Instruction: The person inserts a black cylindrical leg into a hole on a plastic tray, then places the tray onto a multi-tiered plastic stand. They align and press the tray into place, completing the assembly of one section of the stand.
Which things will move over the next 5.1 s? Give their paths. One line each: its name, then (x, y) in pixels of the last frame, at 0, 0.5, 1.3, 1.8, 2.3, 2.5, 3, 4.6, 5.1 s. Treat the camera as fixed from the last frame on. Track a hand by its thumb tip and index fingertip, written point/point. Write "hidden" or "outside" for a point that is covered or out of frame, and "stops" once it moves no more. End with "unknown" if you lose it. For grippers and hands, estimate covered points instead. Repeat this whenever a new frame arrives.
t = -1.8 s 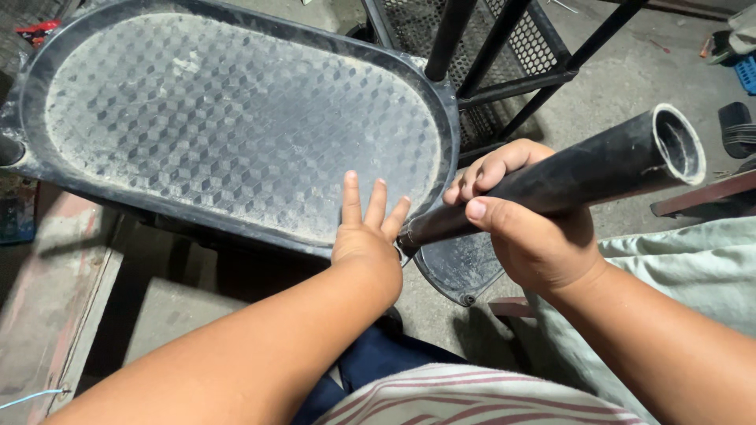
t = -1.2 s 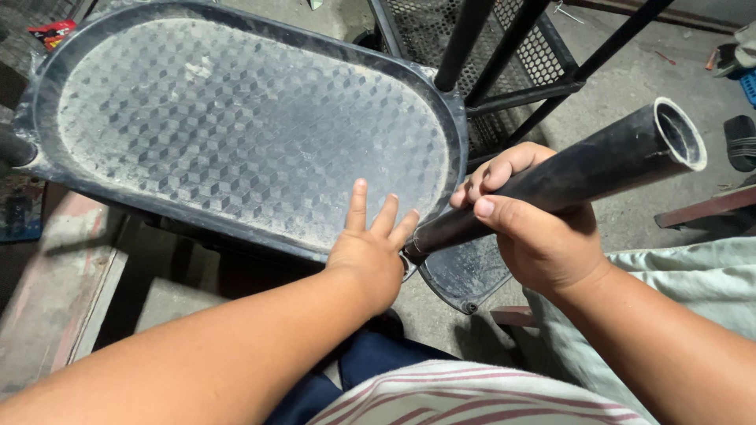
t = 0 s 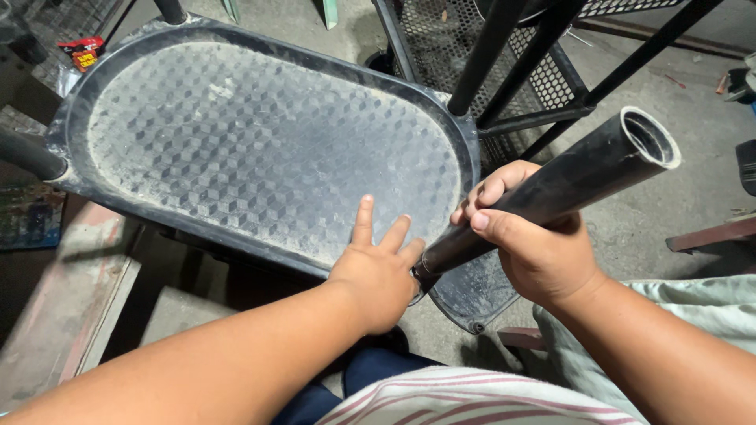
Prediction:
black cylindrical plastic leg: (539, 199) (527, 197) (507, 190) (502, 185) (499, 188) (501, 188) (501, 189) hidden (516, 192)
left hand: (396, 301)/(394, 299) (398, 303)/(401, 300) (290, 192)/(299, 182) (163, 240)/(125, 217) (262, 230)/(248, 203) (358, 263)/(361, 253) (401, 317)/(402, 299) (391, 308)/(411, 271) (392, 301)/(407, 273)
right hand: (479, 221)/(490, 200) (472, 217)/(482, 198) (455, 212)/(464, 191) stops

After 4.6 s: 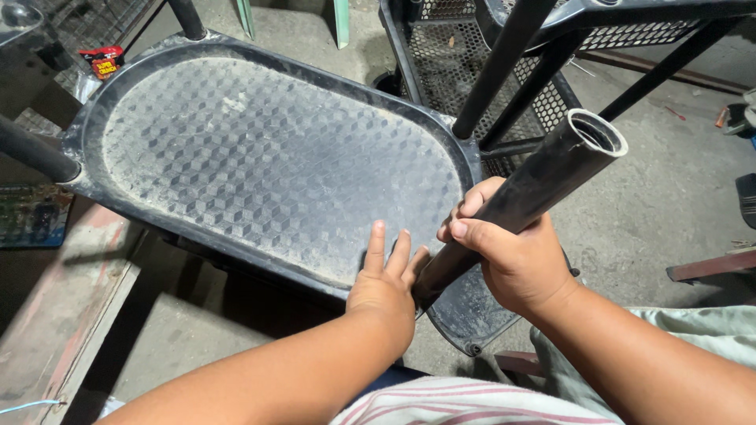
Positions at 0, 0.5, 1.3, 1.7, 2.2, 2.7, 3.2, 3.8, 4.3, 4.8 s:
black cylindrical plastic leg: hidden (514, 212) (505, 212) (504, 211) (508, 210) (517, 201) (539, 187) (478, 226) (452, 260) (459, 250)
left hand: (389, 321)/(410, 286) (390, 314)/(406, 288) (390, 320)/(392, 301) (390, 318)/(388, 309) (347, 220)/(353, 215) (273, 235)/(261, 232) (345, 300)/(353, 255) (318, 290)/(350, 262) (347, 302)/(357, 270) (500, 312)/(511, 188)

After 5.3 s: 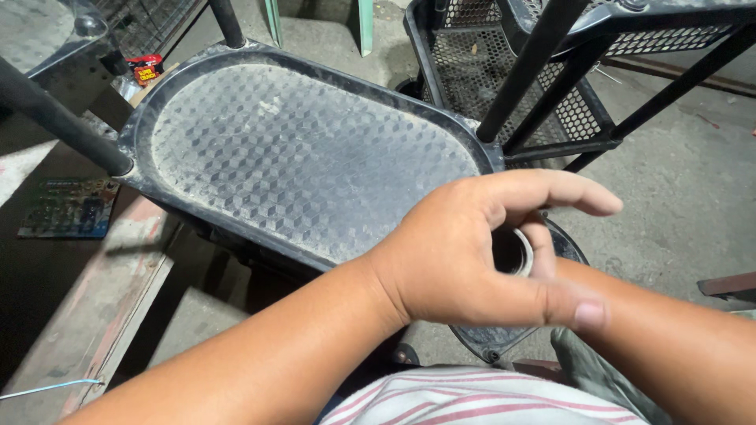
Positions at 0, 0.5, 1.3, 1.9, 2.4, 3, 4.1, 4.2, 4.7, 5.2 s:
black cylindrical plastic leg: (502, 254) (508, 254) (500, 273) (509, 263) (511, 270) (492, 277) (483, 259) (475, 259) (470, 255) (455, 295)
left hand: (582, 314)/(601, 220) (598, 272)/(585, 178) (566, 303)/(552, 283) (585, 281)/(574, 223) (604, 276)/(577, 219) (574, 315)/(586, 201) (548, 293)/(538, 214) (528, 293)/(501, 187) (505, 305)/(485, 241) (502, 290)/(496, 250)
right hand: (446, 310)/(438, 257) (452, 302)/(443, 249) (457, 327)/(443, 275) (441, 335)/(424, 283) (459, 329)/(443, 278) (452, 332)/(434, 290) (449, 331)/(421, 288) (455, 319)/(424, 270) (494, 91)/(456, 76) (358, 217)/(349, 159)

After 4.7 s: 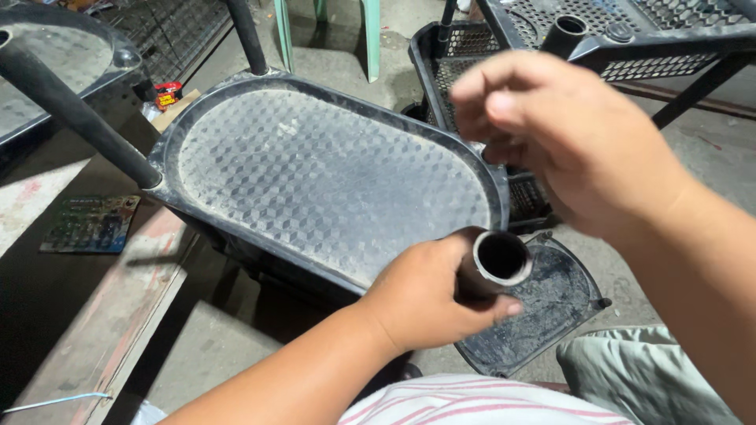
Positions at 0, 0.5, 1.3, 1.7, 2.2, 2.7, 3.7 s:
black cylindrical plastic leg: (481, 268) (466, 304) (463, 302) (458, 312) (452, 309) (462, 297) (452, 271)
left hand: (515, 316)/(495, 254) (512, 302)/(506, 263) (497, 315)/(500, 279) (491, 327)/(494, 281) (349, 294)/(346, 294) (313, 288)/(314, 284) (428, 294)/(417, 224)
right hand: (503, 114)/(467, 101) (376, 228)/(368, 175) (320, 216)/(314, 131) (382, 251)/(380, 214) (390, 255)/(384, 204) (455, 225)/(462, 193) outside/(508, 424)

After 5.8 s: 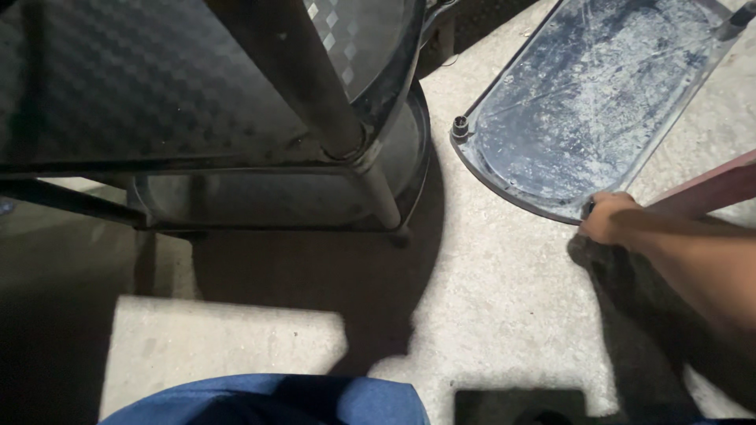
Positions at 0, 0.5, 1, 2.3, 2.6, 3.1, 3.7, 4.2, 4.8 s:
dusty black oval plastic tray: (597, 94) (582, 155) (562, 197) outside outside outside outside outside hidden
right hand: (578, 228)/(591, 207) (596, 294)/(580, 278) (673, 362)/(661, 347) outside unknown

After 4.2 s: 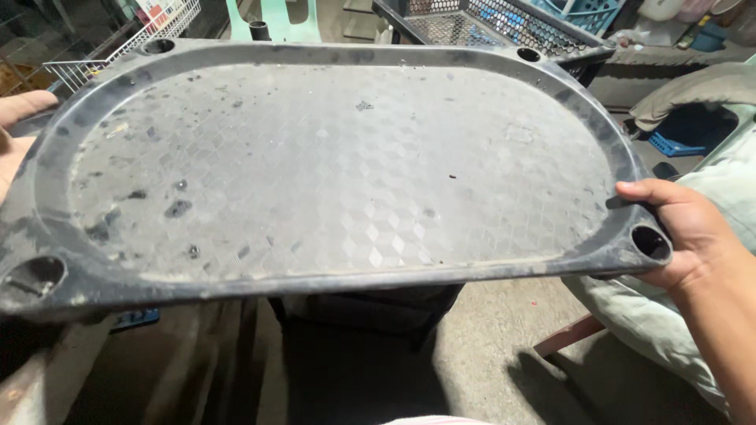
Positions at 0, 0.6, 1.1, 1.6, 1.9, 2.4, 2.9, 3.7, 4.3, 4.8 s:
dusty black oval plastic tray: (343, 165) (369, 62) (368, 77) (386, 78) (386, 79) (382, 80) (378, 76) (377, 83) (366, 82) (362, 83)
left hand: (13, 142)/(76, 162) outside/(74, 182) (124, 167)/(132, 171) (160, 164)/(143, 142) (158, 156)/(155, 134) (160, 155)/(145, 135) (156, 149)/(136, 136) (158, 150)/(142, 137) (164, 158)/(150, 149) (265, 210)/(244, 214)
right hand: (624, 188)/(601, 191) (599, 114)/(576, 115) (578, 108)/(551, 110) (600, 116)/(572, 121) (598, 115)/(570, 121) (598, 120)/(566, 117) (605, 111)/(577, 106) (596, 123)/(565, 126) (582, 101)/(552, 107) (565, 104)/(537, 107)

